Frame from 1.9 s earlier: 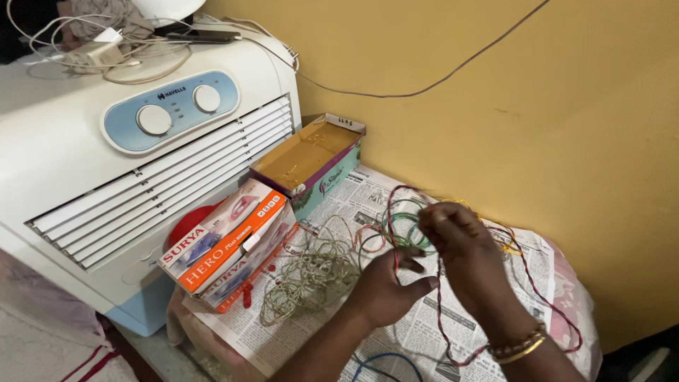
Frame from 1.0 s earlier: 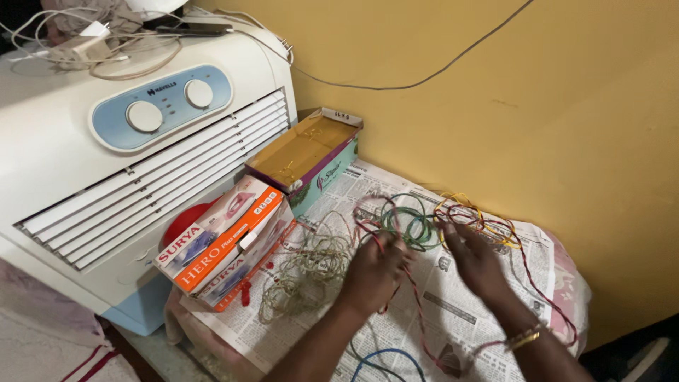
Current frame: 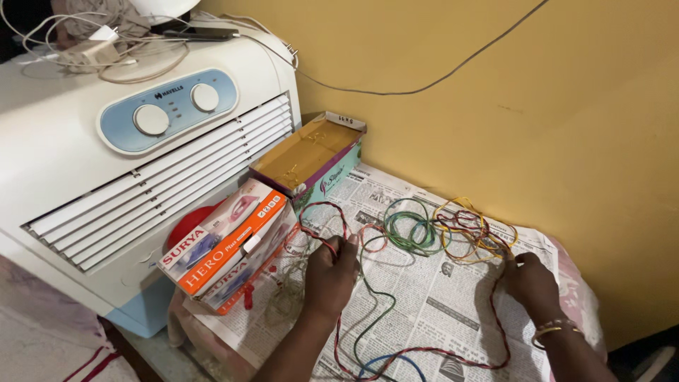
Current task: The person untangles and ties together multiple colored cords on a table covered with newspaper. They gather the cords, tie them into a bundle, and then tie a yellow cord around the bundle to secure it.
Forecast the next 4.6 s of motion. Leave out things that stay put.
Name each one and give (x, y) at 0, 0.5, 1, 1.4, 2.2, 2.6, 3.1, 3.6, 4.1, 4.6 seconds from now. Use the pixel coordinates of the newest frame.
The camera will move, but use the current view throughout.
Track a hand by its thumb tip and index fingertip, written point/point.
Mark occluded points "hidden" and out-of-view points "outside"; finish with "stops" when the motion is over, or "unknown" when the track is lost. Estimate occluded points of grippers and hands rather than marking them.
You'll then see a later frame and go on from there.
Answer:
red and black twisted cord: (414, 349) (341, 238) (429, 264) (401, 256) (353, 283) (339, 296) (347, 296) (355, 271) (325, 277) (316, 262)
yellow cord: (469, 230) (481, 234) (469, 260) (469, 264) (447, 268) (459, 272) (435, 291) (487, 272) (472, 277) (481, 288)
left hand: (355, 236)/(351, 265) (355, 242)/(351, 268) (441, 293)/(429, 288) (398, 259)/(403, 261) (334, 237)/(342, 237) (293, 242)/(301, 239) (317, 239)/(324, 241) (359, 252)/(369, 253) (258, 232)/(264, 233) (218, 246)/(215, 243)
right hand: (505, 263)/(520, 265) (509, 261)/(507, 263) (433, 323)/(435, 314) (442, 298)/(472, 257) (495, 252)/(483, 265) (531, 252)/(519, 250) (438, 257)/(445, 247) (384, 239)/(395, 234) (523, 209)/(519, 212) (598, 235)/(600, 234)

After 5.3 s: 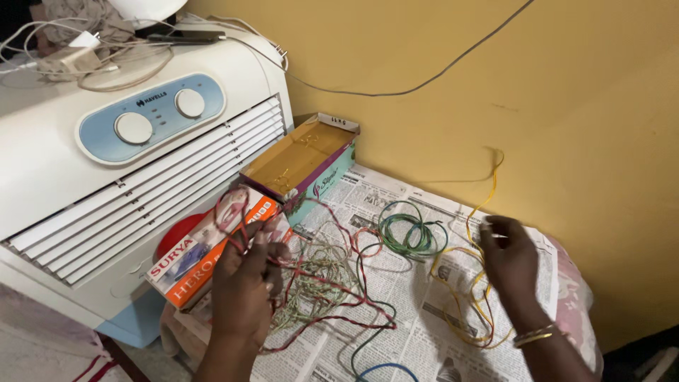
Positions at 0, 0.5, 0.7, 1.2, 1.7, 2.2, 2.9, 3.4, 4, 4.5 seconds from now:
red and black twisted cord: (324, 281) (334, 288) (327, 289) (328, 277) (328, 262) (358, 283) (363, 270) (362, 259) (360, 244) (330, 275)
yellow cord: (473, 278) (399, 265) stops
left hand: (260, 238)/(271, 227) (294, 234)/(311, 230) (276, 228)/(290, 223) (288, 219)/(303, 218) (280, 195)/(297, 197) (339, 237)/(355, 240) (359, 262)/(377, 263) (352, 265)/(367, 267) (338, 244)/(352, 244) (362, 222)/(317, 219)
right hand: (480, 228)/(485, 222) (367, 275)/(370, 268) (389, 265)/(393, 277) (443, 226)/(424, 250) (527, 187)/(507, 195) (424, 275)/(416, 275) (390, 292)/(377, 295) (463, 244)/(462, 255) (440, 196)/(439, 199) (431, 215)/(433, 218)

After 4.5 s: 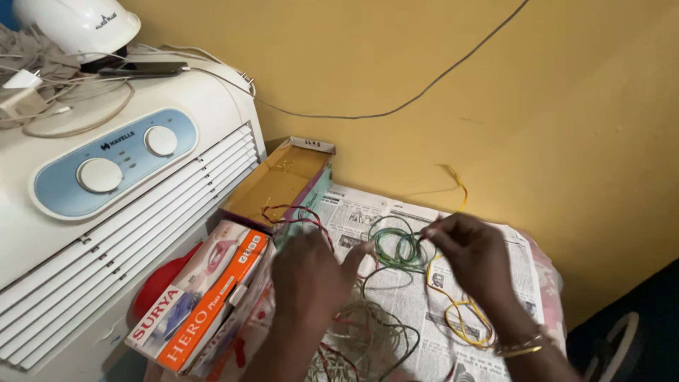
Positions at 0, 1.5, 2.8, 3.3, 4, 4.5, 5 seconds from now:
red and black twisted cord: (339, 308) (393, 289) (395, 284) (386, 297) (385, 290) (383, 295) (382, 298)
left hand: (365, 248)/(318, 252) (388, 276)/(388, 277) (391, 282)/(382, 262) (382, 306)/(378, 291) (374, 300)/(377, 292) (381, 295)/(385, 292) (382, 300)/(381, 293)
right hand: (430, 232)/(431, 235) (400, 296)/(398, 278) (405, 297)/(397, 291) (394, 306)/(402, 287) (395, 300)/(391, 296) (394, 302)/(395, 298) (390, 306)/(393, 301)

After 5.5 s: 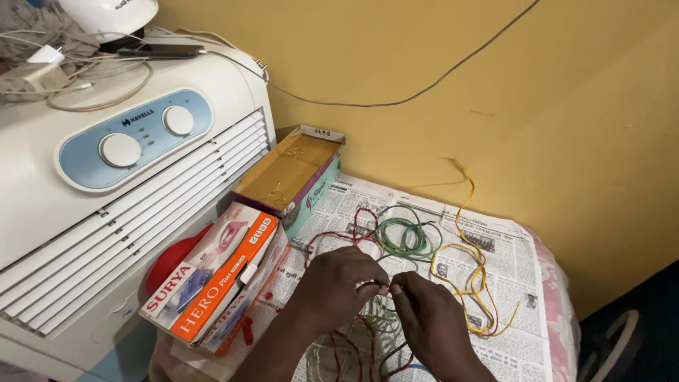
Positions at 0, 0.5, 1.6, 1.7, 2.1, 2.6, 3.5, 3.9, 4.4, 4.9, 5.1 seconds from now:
red and black twisted cord: (386, 285) (394, 284) (391, 283) (392, 284) (392, 291) (397, 280) (396, 283) (398, 274) (343, 282) (336, 287) (332, 294)
left hand: (382, 288)/(382, 281) (393, 284)/(389, 277) (386, 285)/(384, 277) (389, 286)/(384, 279) (389, 298)/(385, 291) (392, 282)/(387, 275) (393, 287)/(384, 279) (388, 276)/(376, 241) (313, 272)/(312, 267) (321, 292)/(315, 286) (302, 267)/(308, 269)
right hand: (395, 291)/(396, 290) (408, 283)/(406, 288) (401, 286)/(404, 281) (401, 286)/(404, 283) (402, 290)/(408, 291) (412, 275)/(406, 300) (406, 289)/(408, 287) (412, 282)/(411, 284) (428, 277)/(439, 258) (363, 323)/(362, 292) (374, 302)/(374, 295)

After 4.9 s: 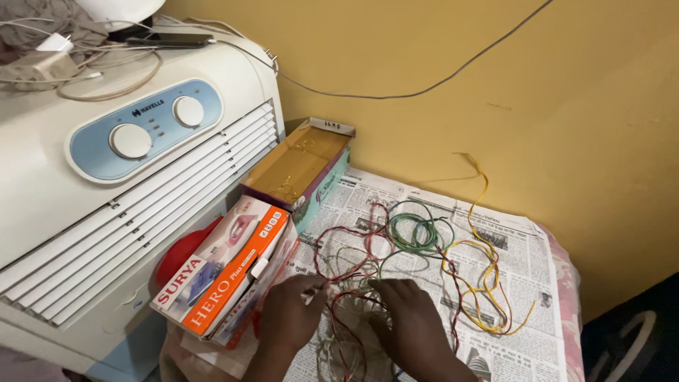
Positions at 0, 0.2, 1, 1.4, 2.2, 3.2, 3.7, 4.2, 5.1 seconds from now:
red and black twisted cord: (345, 281) (341, 289) (363, 267) (385, 274) (397, 292) (404, 321) stops
left hand: (329, 286)/(323, 280) (310, 261)/(316, 263) (341, 241)/(335, 235) (394, 243)/(390, 239) (403, 255)/(401, 250) (414, 271)/(417, 269) (419, 291)/(413, 282) (412, 293)/(406, 286) (414, 289)/(412, 285)
right hand: (372, 318)/(371, 287) (383, 297)/(383, 290) (450, 266)/(448, 253) (389, 258)/(389, 246) (422, 264)/(416, 259) (431, 276)/(418, 288) (430, 278)/(433, 309) (418, 295)/(421, 288) (421, 294)/(416, 297)

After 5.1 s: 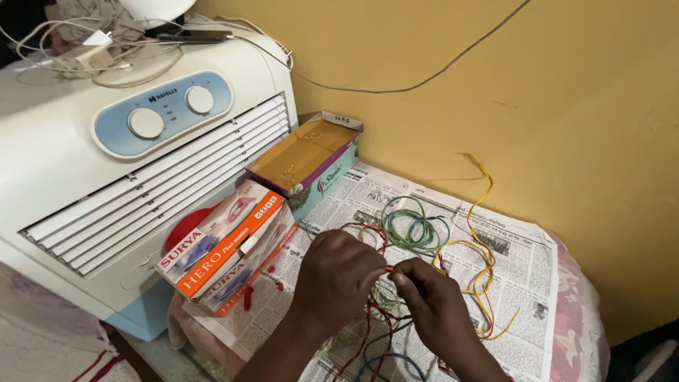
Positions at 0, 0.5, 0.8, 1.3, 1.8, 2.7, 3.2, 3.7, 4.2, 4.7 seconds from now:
red and black twisted cord: (378, 302) (369, 284) (370, 284) (375, 279) (396, 266) (357, 266) (352, 280) (346, 268) (354, 281) (367, 269)
left hand: (382, 269)/(379, 264) (293, 239)/(287, 218) (339, 254)/(321, 217) (455, 311)/(438, 274) (404, 266)/(400, 266) (366, 214)/(365, 225) (362, 246)/(352, 243) (366, 230)/(356, 219) (377, 232)/(367, 250) (364, 223)/(369, 255)
right hand: (397, 278)/(394, 281) (447, 264)/(456, 254) (437, 264)/(444, 261) (472, 233)/(481, 227) (438, 255)/(432, 244) (422, 199)/(412, 221) (442, 191)/(423, 201) (384, 224)/(371, 253) (392, 229)/(377, 258) (397, 235)/(390, 258)

